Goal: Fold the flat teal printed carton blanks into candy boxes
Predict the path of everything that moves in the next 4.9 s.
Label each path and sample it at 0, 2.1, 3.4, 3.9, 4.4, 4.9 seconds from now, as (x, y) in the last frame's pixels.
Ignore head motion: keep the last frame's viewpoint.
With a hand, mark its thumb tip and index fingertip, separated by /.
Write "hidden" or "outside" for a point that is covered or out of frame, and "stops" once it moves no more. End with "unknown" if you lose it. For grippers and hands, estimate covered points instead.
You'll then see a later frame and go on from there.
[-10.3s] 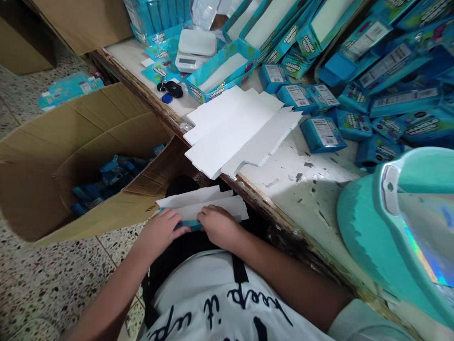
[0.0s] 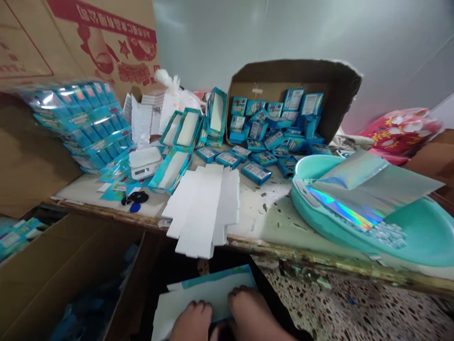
teal printed candy carton: (206, 298) (210, 302) (178, 338) (146, 282) (105, 210) (172, 154)
left hand: (211, 324)/(211, 315) (191, 289)/(189, 289) unknown
right hand: (232, 320)/(229, 310) (223, 295)/(218, 273) unknown

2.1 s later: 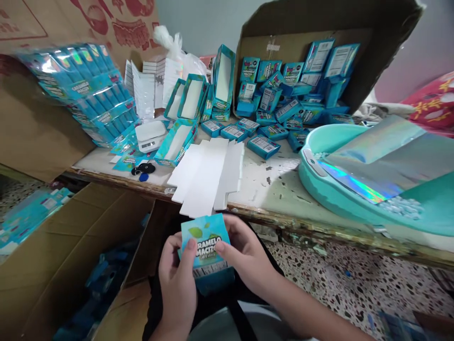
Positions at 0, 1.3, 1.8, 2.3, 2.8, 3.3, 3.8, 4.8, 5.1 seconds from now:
teal printed candy carton: (206, 250) (175, 267) (143, 219) (96, 149) (175, 126) (179, 123) (159, 110) (174, 115) (171, 111)
right hand: (217, 244)/(215, 229) outside unknown

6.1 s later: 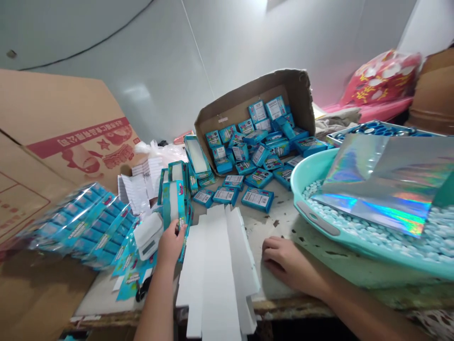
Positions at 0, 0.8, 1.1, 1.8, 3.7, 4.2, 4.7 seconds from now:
teal printed candy carton: (174, 207) (176, 217) (176, 220) (175, 225) (150, 173) (150, 189) (150, 189)
nested folded teal candy trays: (184, 232) (184, 227) (184, 229) (183, 234) (157, 174) (158, 190) (158, 190)
left hand: (185, 225)/(182, 225) (183, 246)/(179, 250) (184, 247)/(180, 254) (186, 252)/(179, 259) (158, 187)/(154, 187) (164, 204)/(160, 201) unknown

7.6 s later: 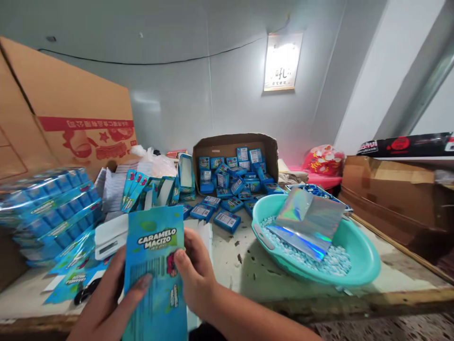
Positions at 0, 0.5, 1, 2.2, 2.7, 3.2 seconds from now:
teal printed candy carton: (156, 275) outside outside outside outside outside
right hand: (180, 256)/(174, 235) outside outside outside outside outside

